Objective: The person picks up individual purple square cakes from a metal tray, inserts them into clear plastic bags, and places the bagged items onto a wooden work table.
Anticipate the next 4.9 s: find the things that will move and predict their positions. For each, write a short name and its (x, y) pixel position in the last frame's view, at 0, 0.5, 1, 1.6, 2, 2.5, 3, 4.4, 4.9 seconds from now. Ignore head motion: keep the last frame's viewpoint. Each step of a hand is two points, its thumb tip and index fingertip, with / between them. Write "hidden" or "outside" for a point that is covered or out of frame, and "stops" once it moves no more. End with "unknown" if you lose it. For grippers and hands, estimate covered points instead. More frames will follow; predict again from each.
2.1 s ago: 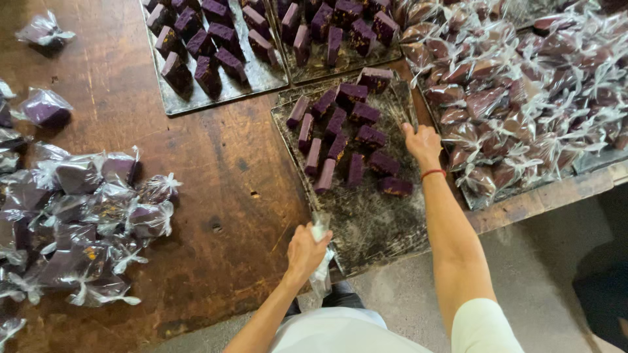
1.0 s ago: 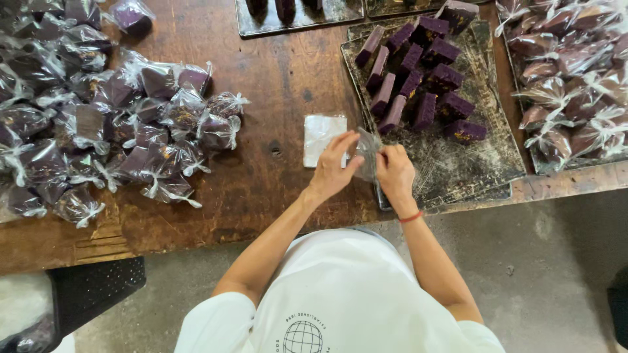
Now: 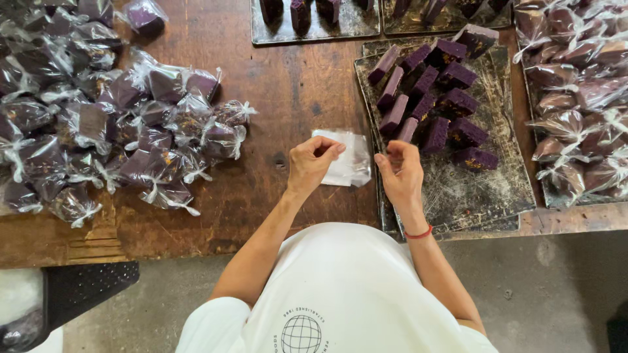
purple square cake: (476, 158) (476, 158) (476, 158) (469, 147) (375, 141) (364, 149) (353, 170) (337, 173) (286, 151)
clear plastic bag: (351, 157) (360, 176) (354, 152) (352, 145) (362, 153) (357, 147) (353, 165) (337, 172) (286, 149)
left hand: (340, 146)/(338, 145) (350, 158)/(350, 158) (348, 165)/(350, 169) (345, 156)/(346, 126) (360, 152)/(360, 114) (347, 157)/(364, 129) (332, 147)/(334, 132) (338, 156)/(335, 158) (261, 129)/(266, 134)
right hand: (378, 155)/(391, 147) (373, 156)/(374, 162) (380, 159)/(383, 160) (453, 153)/(466, 146) (379, 154)/(396, 134) (357, 155)/(366, 138) (364, 160)/(362, 163) (342, 166)/(342, 159) (346, 164)/(341, 157)

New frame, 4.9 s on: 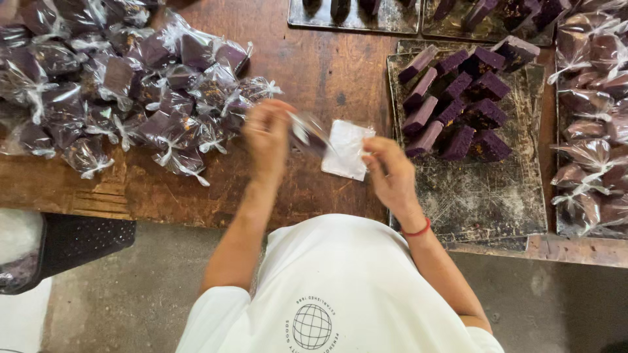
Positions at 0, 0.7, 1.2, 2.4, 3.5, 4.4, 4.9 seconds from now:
purple square cake: (308, 136) (200, 39) stops
purple square cake: (458, 143) (458, 143) (458, 143) (458, 143) (447, 123) (388, 160) (369, 140)
clear plastic bag: (308, 134) (200, 37) stops
clear plastic bag: hidden (350, 132) (380, 178) (418, 167) (384, 149) (386, 159) (371, 137)
left hand: (285, 111)/(289, 117) (348, 131)/(345, 129) (375, 179)/(386, 151) (394, 149)/(396, 150) (379, 161)/(384, 134) (375, 172)/(400, 150) (357, 146)/(360, 136)
right hand: (365, 158)/(361, 151) (405, 148)/(401, 144) (395, 165)/(389, 165) (467, 158)/(501, 146) (445, 138)/(472, 117) (379, 160)/(391, 152) (385, 158)/(388, 153)

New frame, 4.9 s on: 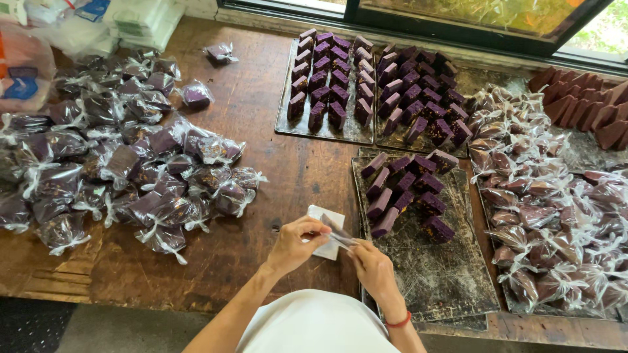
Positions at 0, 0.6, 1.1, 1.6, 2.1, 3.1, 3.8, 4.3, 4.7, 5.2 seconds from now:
purple square cake: (336, 235) (342, 274) (351, 281) (333, 268) (304, 248) (235, 173) stops
clear plastic bag: (337, 234) (342, 269) (350, 278) (333, 268) (304, 248) (235, 173) stops
clear plastic bag: hidden hidden hidden hidden hidden (314, 211) (346, 237) (350, 249) (347, 259) (335, 245)
left hand: (326, 239)/(328, 230) (331, 239)/(328, 236) (344, 266)/(338, 261) (338, 257)/(336, 256) (288, 213)/(290, 214) (312, 218)/(312, 212) (341, 239)/(342, 228) (343, 242)/(346, 238) (346, 251)/(348, 244) (317, 252)/(329, 239)
right hand: (349, 251)/(351, 247) (360, 250)/(357, 248) (350, 251)/(345, 245) (340, 263)/(333, 250) (348, 259)/(344, 258) (360, 249)/(355, 248) (349, 252)/(352, 246) (352, 252)/(352, 250) (364, 245)/(364, 248) (384, 226)/(398, 206)

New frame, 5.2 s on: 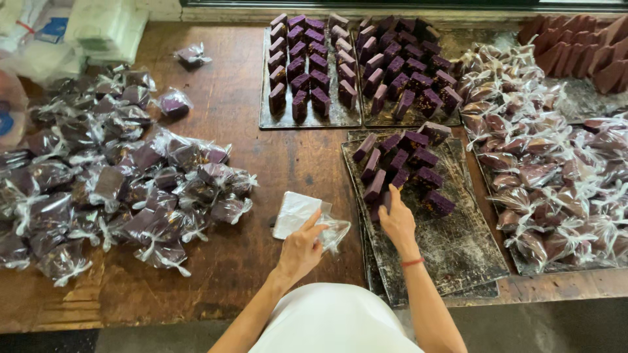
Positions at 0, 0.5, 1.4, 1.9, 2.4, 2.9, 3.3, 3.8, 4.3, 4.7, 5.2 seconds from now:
purple square cake: (384, 204) (341, 230) (346, 242) (338, 238) (344, 252) (341, 253) (350, 265) (342, 259) (227, 193) (185, 164) (185, 164)
clear plastic bag: (332, 231) (335, 225) (347, 239) (338, 238) (343, 252) (340, 254) (350, 265) (342, 259) (227, 192) (185, 163) (185, 163)
left hand: (315, 241)/(325, 227) (338, 237)/(340, 203) (331, 218)/(332, 215) (315, 218)/(320, 209) (344, 237)/(347, 232) (342, 245)/(340, 253) (346, 240)/(348, 238) (340, 246)/(343, 245) (204, 190)/(200, 184) (288, 203)/(277, 192) (278, 200)/(277, 200)
right hand: (380, 204)/(392, 182) (344, 244)/(347, 220) (365, 230)/(362, 233) (362, 225)/(359, 224) (378, 241)/(376, 241) (355, 249)/(348, 241) (353, 241)/(349, 241) (356, 251)/(349, 242) (367, 245)/(368, 237) (371, 246)/(371, 242) (373, 244)/(372, 239)

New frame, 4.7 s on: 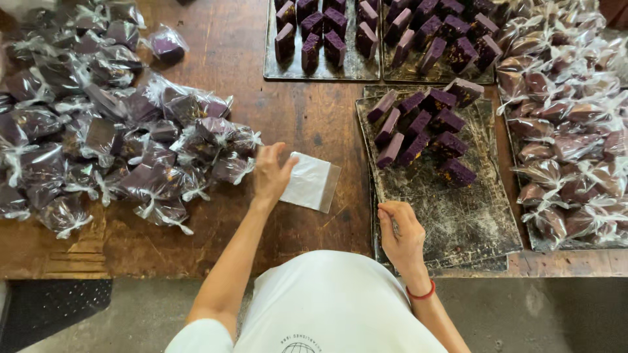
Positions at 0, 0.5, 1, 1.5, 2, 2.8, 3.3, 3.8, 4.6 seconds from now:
purple square cake: (457, 173) (457, 173) (457, 173) (457, 173) (450, 166) (397, 196) (344, 226) (328, 183) (324, 231)
clear plastic bag: hidden (296, 159) (349, 195) (364, 201) (362, 195) (336, 191) (329, 235) (310, 197) (307, 245)
left hand: (294, 159)/(283, 146) (284, 155)/(283, 155) (345, 193)/(350, 191) (349, 196)/(351, 203) (336, 187)/(343, 186) (355, 213)/(371, 188) (333, 194)/(332, 192) (331, 185)/(329, 187) (349, 206)/(350, 205)
right hand: (382, 211)/(383, 206) (385, 207)/(384, 203) (353, 206)/(359, 183) (353, 208)/(358, 204) (448, 175)/(458, 148) (359, 192)/(354, 172) (366, 203)/(363, 203) (357, 207)/(353, 202) (351, 208)/(345, 201)

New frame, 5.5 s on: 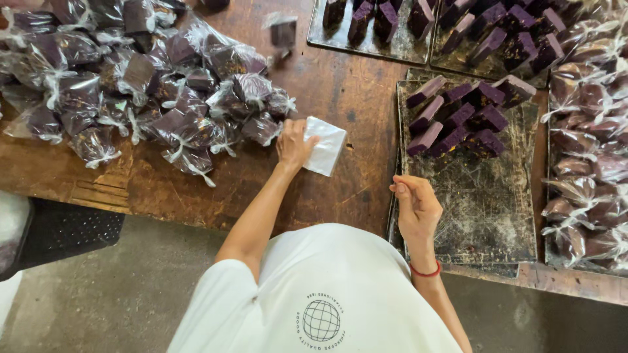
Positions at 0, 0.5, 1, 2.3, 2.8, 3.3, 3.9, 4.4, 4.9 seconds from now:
stack of clear plastic bags: (322, 146) (305, 146) (295, 148) stops
purple square cake: (424, 139) (424, 139) (424, 139) (427, 150) (385, 162) (369, 178) (369, 183) (406, 159) (360, 207)
clear plastic bag: hidden (310, 129) (369, 214) (371, 182) (366, 178) (368, 180) (370, 179) (407, 160) (360, 206)
left hand: (316, 134)/(307, 123) (320, 130)/(320, 135) (377, 186)/(382, 186) (367, 184)/(363, 185) (362, 180)/(362, 147) (358, 187)/(370, 159) (362, 175)/(368, 154) (373, 183)/(373, 183) (364, 182)/(363, 188)
right hand: (400, 186)/(398, 179) (392, 188)/(388, 184) (390, 191)/(386, 197) (431, 139)/(452, 119) (389, 177)/(407, 155) (368, 196)/(372, 164) (385, 191)/(386, 185) (417, 193)/(416, 189) (382, 193)/(372, 185)

